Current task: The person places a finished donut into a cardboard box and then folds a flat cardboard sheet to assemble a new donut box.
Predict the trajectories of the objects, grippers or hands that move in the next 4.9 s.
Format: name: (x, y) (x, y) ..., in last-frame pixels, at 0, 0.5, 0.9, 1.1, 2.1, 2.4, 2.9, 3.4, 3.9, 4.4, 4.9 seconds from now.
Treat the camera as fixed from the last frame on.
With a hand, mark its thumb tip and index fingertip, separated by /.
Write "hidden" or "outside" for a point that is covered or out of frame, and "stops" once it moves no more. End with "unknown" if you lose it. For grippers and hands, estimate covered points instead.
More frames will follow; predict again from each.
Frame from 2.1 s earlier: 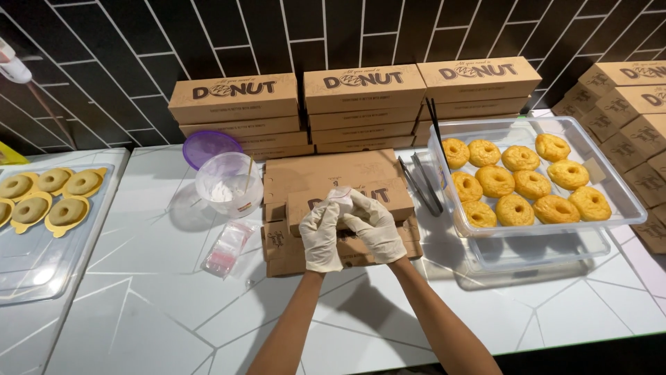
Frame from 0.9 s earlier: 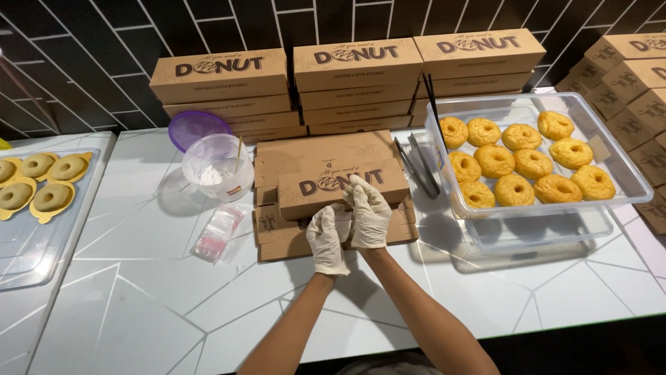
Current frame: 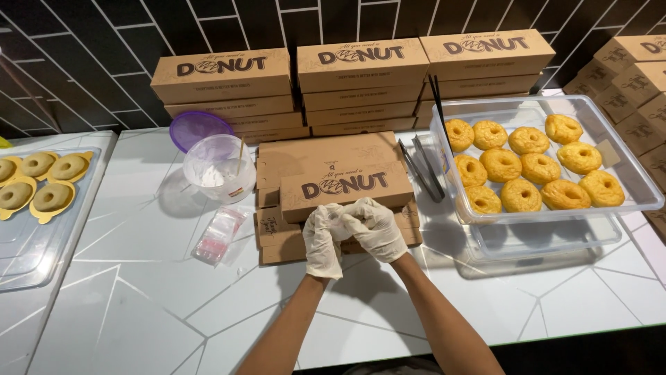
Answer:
left hand: (321, 204)/(324, 206) (328, 206)/(334, 204) (329, 201)/(333, 200) (333, 205)/(336, 203) (337, 206)/(340, 205) (342, 211)/(344, 208) stops

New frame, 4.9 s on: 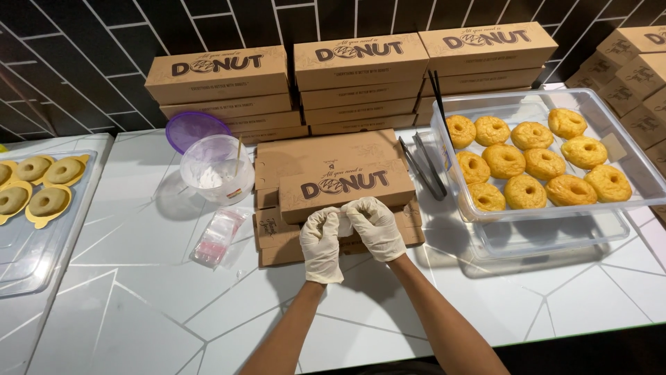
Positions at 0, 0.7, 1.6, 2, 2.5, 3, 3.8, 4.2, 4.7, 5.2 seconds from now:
small clear sachet of powdered sugar: (344, 223) (347, 225) (347, 225) (347, 225) (347, 225) (347, 226) (349, 217) (354, 194) (345, 168) (331, 185)
left hand: (336, 211)/(338, 212) (339, 212)/(341, 212) (338, 211)/(338, 208) (340, 212)/(339, 209) (339, 213)/(338, 210) (340, 214)/(340, 212) (286, 204)/(267, 184) (292, 200)/(267, 173) (298, 199)/(266, 165) (306, 198)/(275, 164)
right hand: (344, 209)/(343, 215) (346, 212)/(347, 216) (344, 211)/(343, 210) (345, 212)/(344, 210) (342, 214)/(342, 213) (340, 214)/(341, 215) (356, 207)/(353, 212) (356, 181)/(352, 186) (343, 162)/(338, 163) (339, 177)/(337, 176)

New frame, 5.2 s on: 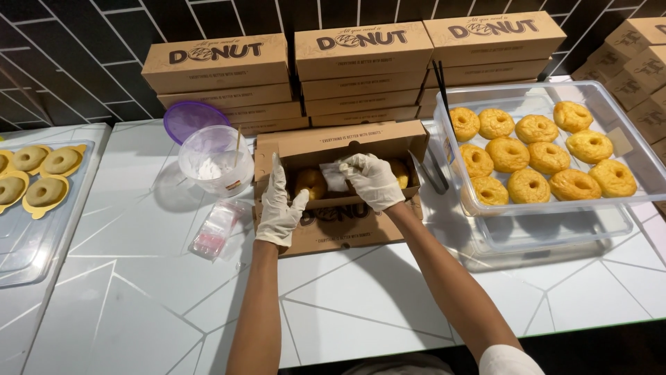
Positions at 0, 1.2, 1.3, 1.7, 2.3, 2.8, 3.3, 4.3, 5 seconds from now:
small clear sachet of powdered sugar: (334, 176) (331, 177) (331, 175) (332, 176) (332, 175) (332, 174) (336, 175) (326, 187) (322, 190)
left hand: (309, 188)/(278, 153) (311, 193)/(278, 155) (311, 192)/(278, 155) (312, 192)/(279, 154) (311, 193)/(278, 153) (311, 192)/(278, 152) (312, 192)/(278, 153) (311, 188)/(278, 155) (295, 187)/(260, 156)
right hand: (342, 168)/(340, 166) (340, 173)/(352, 170) (347, 171)/(356, 170) (342, 175)/(353, 171) (331, 168)/(351, 162) (340, 165)/(354, 161) (351, 168)/(347, 167) (337, 177)/(333, 173) (403, 169)/(431, 138)

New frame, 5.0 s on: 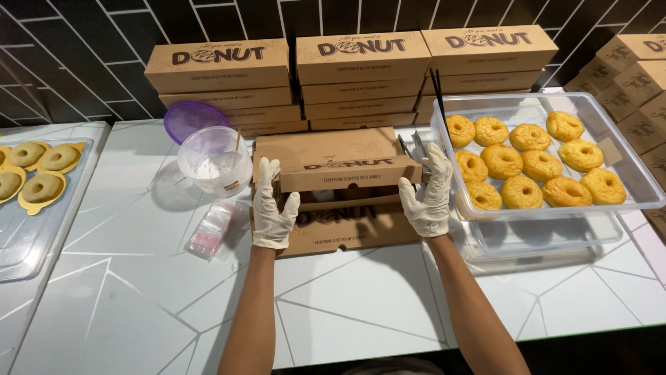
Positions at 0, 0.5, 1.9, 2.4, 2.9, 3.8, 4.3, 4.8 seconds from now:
assembled brown DONUT box: (350, 178) (351, 184) (336, 177) (331, 152) (266, 57) (216, 47) (207, 45) (204, 45)
left hand: (297, 191)/(263, 159) (293, 190)/(291, 190) (279, 189)/(260, 177) (243, 196)/(252, 182) (262, 200)/(258, 187) (266, 197)/(263, 187) stops
right hand: (404, 176)/(432, 146) (412, 180)/(407, 168) (402, 177)/(416, 170) (401, 142)/(408, 152) (337, 48)/(351, 66) (277, 44)/(307, 62) (268, 45)/(297, 58) (267, 44)/(296, 62)

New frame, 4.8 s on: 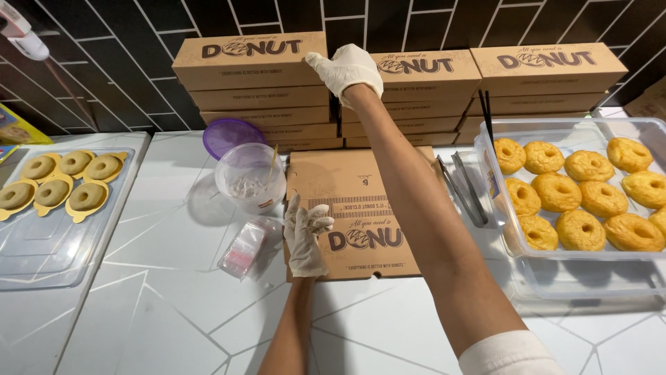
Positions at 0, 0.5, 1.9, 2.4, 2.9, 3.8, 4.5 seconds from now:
flat cardboard box sheet: (360, 209) (360, 209) (360, 209) (367, 209) (367, 206) (389, 142) (377, 202)
left hand: (298, 210)/(297, 196) (302, 209)/(303, 197) (354, 224)/(349, 206) (376, 263)/(363, 219) (363, 262)/(365, 226) (342, 79)/(347, 54) (374, 171)/(368, 154)
right hand: (310, 57)/(338, 75) (324, 83)/(344, 96) (384, 218)/(382, 194) (386, 286)/(379, 232) (391, 254)/(382, 233) (418, 205)/(419, 198) (402, 248)/(411, 240)

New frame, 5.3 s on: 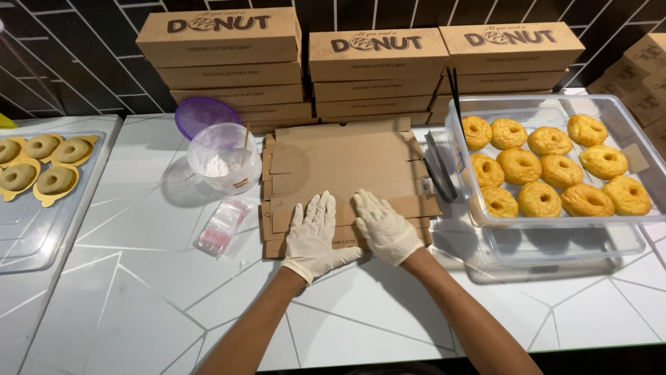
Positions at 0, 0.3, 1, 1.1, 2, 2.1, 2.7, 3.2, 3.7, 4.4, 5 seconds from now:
left hand: (362, 255)/(333, 202) (362, 255)/(333, 204) (356, 255)/(333, 207) (354, 254)/(333, 207) (354, 254)/(335, 207) (354, 254)/(335, 209) (353, 251)/(335, 209) (353, 255)/(334, 209) (354, 255)/(335, 210) (353, 258)/(334, 210) (349, 252)/(334, 211)
right hand: (360, 223)/(357, 203) (371, 224)/(369, 202) (339, 235)/(335, 217) (336, 237)/(333, 221) (362, 226)/(364, 203) (342, 235)/(341, 213) (336, 235)/(336, 214) (342, 234)/(343, 208) (354, 228)/(357, 204) (340, 236)/(339, 212) (336, 238)/(336, 220)

